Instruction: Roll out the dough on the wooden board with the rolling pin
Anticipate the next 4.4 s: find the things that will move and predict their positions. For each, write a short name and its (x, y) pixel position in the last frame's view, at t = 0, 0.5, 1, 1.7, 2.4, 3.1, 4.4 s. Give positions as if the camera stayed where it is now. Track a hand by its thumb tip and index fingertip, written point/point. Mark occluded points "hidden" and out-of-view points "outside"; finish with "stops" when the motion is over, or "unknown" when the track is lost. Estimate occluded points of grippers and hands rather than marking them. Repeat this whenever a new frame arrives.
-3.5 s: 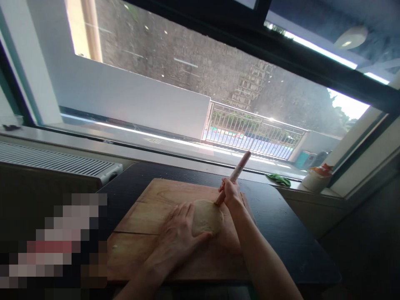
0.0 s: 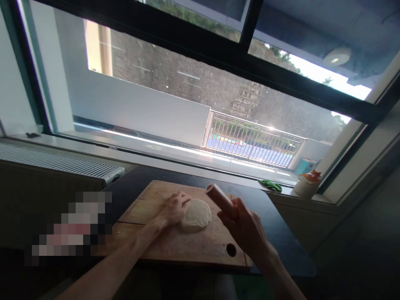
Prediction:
wooden rolling pin: (233, 212) (232, 255) (229, 243) (224, 260) (226, 239) (230, 238) (203, 227)
flat round of dough: (195, 215) (192, 214) (191, 211) (190, 213) (191, 210) hidden (207, 210)
left hand: (188, 201)/(192, 200) (185, 203)/(191, 201) (183, 200)/(188, 200) (183, 195)/(185, 201) (183, 193)/(185, 201) unknown
right hand: (224, 213)/(232, 213) (203, 248)/(211, 244) (198, 244)/(206, 241) (194, 240)/(203, 236) (196, 237)/(205, 234) (202, 234)/(210, 229) (216, 248)/(210, 230)

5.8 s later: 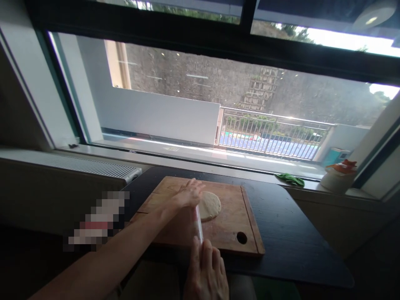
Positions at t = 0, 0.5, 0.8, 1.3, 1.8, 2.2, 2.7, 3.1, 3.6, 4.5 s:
wooden rolling pin: (199, 227) (208, 226) (199, 227) (212, 225) (201, 228) (210, 226) (208, 224) (206, 226) (210, 206) (207, 206)
right hand: (202, 262)/(196, 239) (214, 265)/(212, 239) (203, 265)/(196, 243) (221, 258)/(219, 236) (211, 264)/(203, 241) (220, 264)/(217, 241) (223, 255)/(216, 235) (220, 262)/(214, 237) (237, 203)/(233, 199) (232, 199)/(231, 203)

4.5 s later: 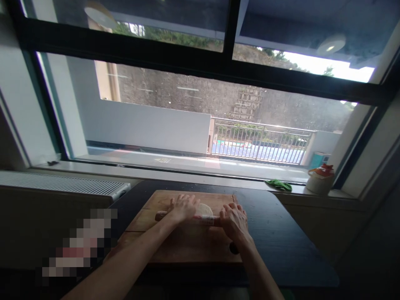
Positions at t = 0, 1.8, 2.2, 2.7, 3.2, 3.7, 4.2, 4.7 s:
wooden rolling pin: (200, 219) (199, 215) (198, 217) (198, 216) (198, 215) (198, 219) (197, 215) (203, 205)
left hand: (199, 202)/(195, 203) (197, 196)/(193, 199) (197, 198)/(192, 199) (197, 197)/(191, 198) (198, 196)/(192, 198) (196, 200)/(191, 201) (195, 194)/(191, 193) (194, 190)/(192, 187)
right hand: (224, 209)/(223, 214) (220, 203)/(220, 207) (222, 207)/(221, 214) (220, 206)/(220, 214) (221, 205)/(220, 213) (220, 210)/(220, 218) (220, 204)/(219, 211) (216, 193)/(216, 198)

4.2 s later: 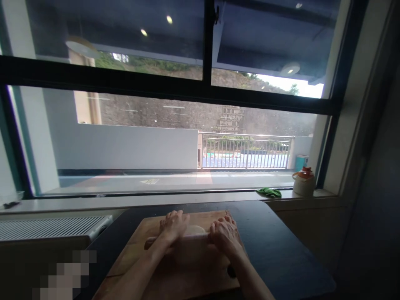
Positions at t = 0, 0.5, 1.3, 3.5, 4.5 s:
wooden rolling pin: (191, 240) (197, 227) (193, 232) (189, 230) (188, 230)
flat round of dough: (191, 246) (193, 242) (196, 240) (190, 244) (189, 247)
left hand: (188, 216)/(183, 216) (186, 212)/(184, 209) (188, 207)/(189, 205) (179, 215)/(176, 214) (178, 213)/(173, 210)
right hand: (214, 223)/(214, 231) (209, 211)/(210, 217) (203, 212)/(205, 213) (206, 214)/(207, 216) (207, 213)/(208, 214)

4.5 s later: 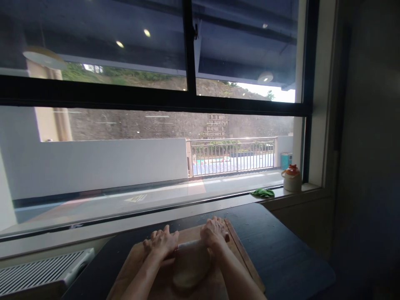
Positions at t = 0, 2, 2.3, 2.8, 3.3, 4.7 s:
wooden rolling pin: (188, 247) (189, 245) (189, 243) (189, 240) (190, 239) (189, 245)
right hand: (207, 226)/(208, 226) (207, 226)/(208, 227) (207, 223)/(208, 225) (205, 218)/(206, 218) (205, 220)/(206, 219) (206, 226)/(207, 227)

